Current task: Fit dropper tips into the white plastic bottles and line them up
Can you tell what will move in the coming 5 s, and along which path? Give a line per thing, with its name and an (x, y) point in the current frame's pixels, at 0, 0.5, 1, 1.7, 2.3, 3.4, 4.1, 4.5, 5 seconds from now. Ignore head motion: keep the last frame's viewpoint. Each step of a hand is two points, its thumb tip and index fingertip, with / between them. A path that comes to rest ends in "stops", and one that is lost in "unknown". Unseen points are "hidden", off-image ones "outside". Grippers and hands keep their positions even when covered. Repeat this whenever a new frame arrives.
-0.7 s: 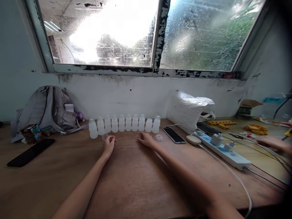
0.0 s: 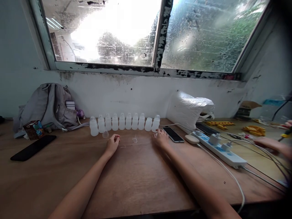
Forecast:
white screw collar ring: (156, 135) (143, 133) (140, 136) (136, 143) (136, 142) (138, 141) (138, 142) (139, 143) (136, 141)
left hand: (119, 138)/(120, 138) (136, 138)/(135, 139) (138, 141)/(136, 141) (131, 142)/(133, 138) (133, 140)/(134, 139) (138, 140)/(139, 138) (137, 146)/(139, 141) (137, 145)/(138, 142) (133, 142)/(134, 138)
right hand: (154, 134)/(155, 132) (143, 136)/(143, 131) (139, 140)/(138, 135) (137, 141)/(136, 141) (141, 134)/(139, 136) (140, 141)/(139, 138) (140, 141)/(141, 140) (139, 142)/(139, 140) (139, 137)/(138, 136)

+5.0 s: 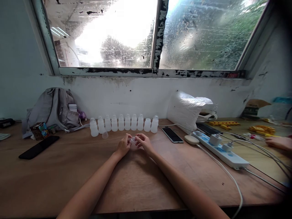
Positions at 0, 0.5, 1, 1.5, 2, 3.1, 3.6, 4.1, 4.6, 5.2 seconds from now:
white plastic baby bottle: (147, 125) (147, 125) (147, 125) (144, 127) (134, 137) (132, 139) (130, 141) stops
white screw collar ring: (133, 141) (132, 141) (126, 140) (124, 136) (124, 134) (127, 135) (123, 135) stops
clear silicone nipple tip: (133, 141) (132, 141) (127, 140) (125, 137) (125, 134) hidden hidden hidden hidden hidden
left hand: (131, 142)/(132, 138) (135, 143)/(135, 139) (129, 139)/(127, 137) (125, 135)/(124, 134) (123, 132)/(123, 133) (126, 133)/(126, 134) (121, 130)/(121, 133) stops
right hand: (136, 137)/(136, 136) (136, 139)/(137, 140) (142, 132)/(141, 126) (146, 125)/(147, 124) (133, 136)/(138, 127) (132, 143)/(132, 135) (134, 134)/(129, 138) (131, 140)/(132, 135) (129, 143)/(130, 136) (132, 137)/(132, 138)

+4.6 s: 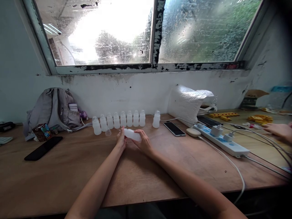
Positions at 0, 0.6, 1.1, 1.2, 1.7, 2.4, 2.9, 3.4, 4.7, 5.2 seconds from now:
clear silicone nipple tip: hidden hidden hidden hidden hidden hidden hidden (124, 130) (127, 130) (129, 127)
left hand: (123, 127)/(126, 130) (125, 127)/(126, 129) (123, 127)/(127, 131) (122, 127)/(128, 130) (128, 127)/(131, 129) (129, 127)/(133, 127) (130, 129)/(129, 130) (132, 130)/(130, 130) (133, 131)/(133, 131) (129, 127)/(131, 126)
right hand: (134, 139)/(134, 132) (136, 133)/(136, 134) (135, 141)/(131, 138) (136, 141)/(131, 138) (139, 131)/(136, 134) (142, 129)/(141, 131) (131, 142)/(133, 137) (133, 146)/(134, 139) (133, 148)/(132, 140) (132, 144)/(132, 138)

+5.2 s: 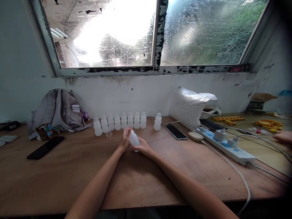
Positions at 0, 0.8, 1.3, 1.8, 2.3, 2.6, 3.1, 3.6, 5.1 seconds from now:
white plastic baby bottle: (134, 140) (138, 134) (136, 139) (135, 138) (136, 137) (135, 137) (136, 137) (139, 136) (137, 141)
white screw collar ring: (131, 133) (132, 129) (129, 136) (129, 136) (128, 134) (128, 135) (130, 136) (132, 136) (130, 140)
clear silicone nipple tip: (129, 129) (130, 127) (126, 135) (126, 134) (125, 133) (125, 135) (127, 135) (129, 135) hidden
clear dome cap: (109, 134) (120, 132) (122, 133) (124, 134) (125, 133) (125, 135) (126, 135) (128, 134) (127, 140)
left hand: (130, 129)/(131, 128) (119, 128)/(119, 130) (118, 128)/(121, 130) (121, 130)/(123, 130) (122, 130)/(123, 130) (122, 131)/(124, 131) (126, 132)/(125, 131) (125, 134)/(125, 131) (128, 135)/(128, 134)
right hand: (132, 147)/(132, 140) (138, 141)/(140, 135) (137, 145)/(137, 137) (137, 144)/(137, 136) (137, 144)/(137, 135) (139, 142)/(137, 134) (141, 141)/(139, 133) (143, 141)/(142, 134) (138, 146)/(138, 138)

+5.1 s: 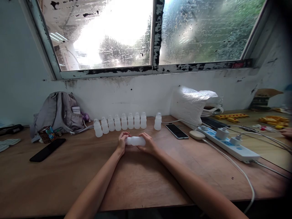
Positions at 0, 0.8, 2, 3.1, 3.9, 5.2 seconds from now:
white plastic baby bottle: (137, 141) (136, 140) (151, 123) (150, 121) stops
white screw collar ring: (129, 141) (129, 140) (152, 118) stops
clear dome cap: (126, 141) (126, 140) (152, 116) stops
left hand: (127, 136)/(128, 135) (127, 134)/(128, 131) (125, 137)/(125, 135) (125, 136)/(122, 135) (133, 144)/(132, 141) (96, 132)/(89, 131)
right hand: (138, 146)/(138, 138) (138, 146)/(137, 138) (148, 128)/(156, 126) (148, 128)/(151, 128) (153, 136)/(154, 133) (144, 143)/(143, 139)

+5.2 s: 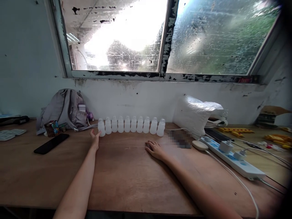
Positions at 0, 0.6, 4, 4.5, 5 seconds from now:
white plastic baby bottle: (101, 128) (102, 131) hidden hidden (126, 152)
clear dome cap: (101, 121) (102, 121) (133, 133) stops
left hand: (100, 131)/(93, 129) (105, 132)/(104, 130) unknown
right hand: (146, 148)/(145, 144) (140, 141)/(139, 141) unknown

